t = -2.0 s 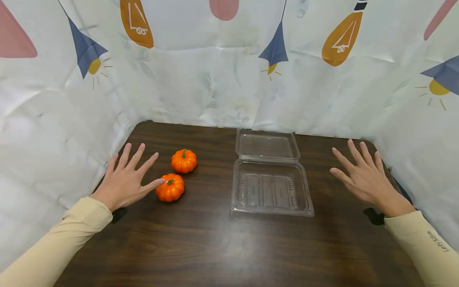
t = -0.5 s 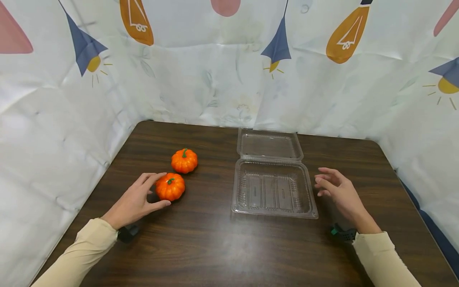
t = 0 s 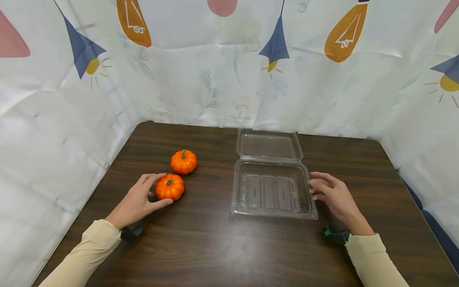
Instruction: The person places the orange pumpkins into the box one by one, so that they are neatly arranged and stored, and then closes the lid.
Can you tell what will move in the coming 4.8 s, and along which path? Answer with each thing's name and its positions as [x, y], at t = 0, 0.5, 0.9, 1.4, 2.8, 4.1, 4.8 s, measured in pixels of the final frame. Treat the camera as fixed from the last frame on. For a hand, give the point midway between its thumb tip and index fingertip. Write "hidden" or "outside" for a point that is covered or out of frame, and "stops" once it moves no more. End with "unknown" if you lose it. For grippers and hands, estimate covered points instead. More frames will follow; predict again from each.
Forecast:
small orange pumpkin: [170, 187] [171, 187] [171, 187] [171, 186] [182, 174] [206, 167] [220, 163]
left hand: [160, 189] [160, 188] [160, 188] [159, 187] [170, 175] [195, 168] [211, 164]

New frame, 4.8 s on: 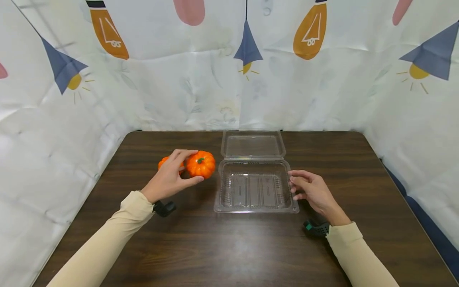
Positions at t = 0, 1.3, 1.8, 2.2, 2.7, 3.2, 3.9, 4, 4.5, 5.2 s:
small orange pumpkin: [201, 165] [225, 163] [233, 163] [239, 163] [246, 165] [252, 168] [259, 173] [260, 172] [265, 176] [267, 181]
left hand: [193, 167] [218, 164] [225, 165] [231, 164] [240, 166] [246, 170] [253, 173] [254, 174] [259, 176] [261, 181]

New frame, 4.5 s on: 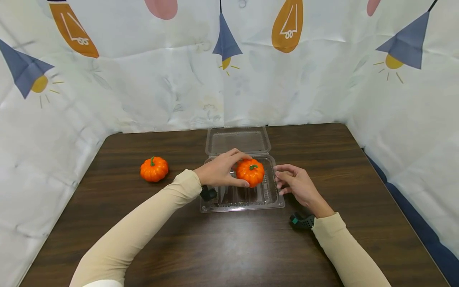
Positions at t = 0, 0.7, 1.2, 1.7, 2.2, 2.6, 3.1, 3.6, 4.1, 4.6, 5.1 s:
small orange pumpkin: [250, 173] [253, 178] [254, 181] stops
left hand: [244, 174] [246, 178] [248, 181] [249, 180] [245, 172] [238, 166] [227, 160] [213, 157] [200, 155] [184, 153] [170, 151]

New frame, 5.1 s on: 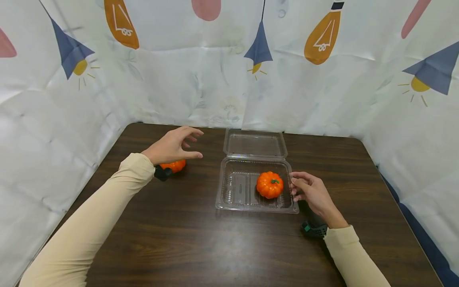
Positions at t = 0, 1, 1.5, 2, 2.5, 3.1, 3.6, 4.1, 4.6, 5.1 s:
left hand: [194, 145] [173, 146] [165, 150] [161, 154] [161, 158] [163, 161] [162, 160] [160, 161] [160, 161] [164, 161]

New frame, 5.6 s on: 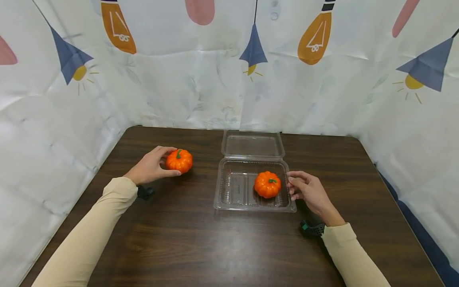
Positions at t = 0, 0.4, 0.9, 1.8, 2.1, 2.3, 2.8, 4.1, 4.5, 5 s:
small orange pumpkin: [179, 162] [184, 160] [190, 159] [197, 158] [200, 158] [202, 158] [207, 158] [224, 165] [229, 168] [235, 172]
left hand: [170, 162] [175, 160] [181, 160] [187, 158] [190, 159] [192, 159] [198, 159] [216, 166] [221, 169] [228, 173]

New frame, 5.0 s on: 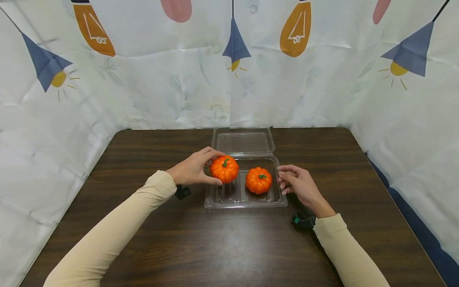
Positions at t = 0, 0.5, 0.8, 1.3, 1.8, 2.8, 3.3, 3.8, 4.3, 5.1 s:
small orange pumpkin: [224, 170] [230, 173] [232, 175] [234, 176] [235, 179] stops
left hand: [217, 172] [222, 175] [224, 177] [227, 177] [228, 180] [226, 176] [222, 167] [218, 156] [209, 144] [202, 139]

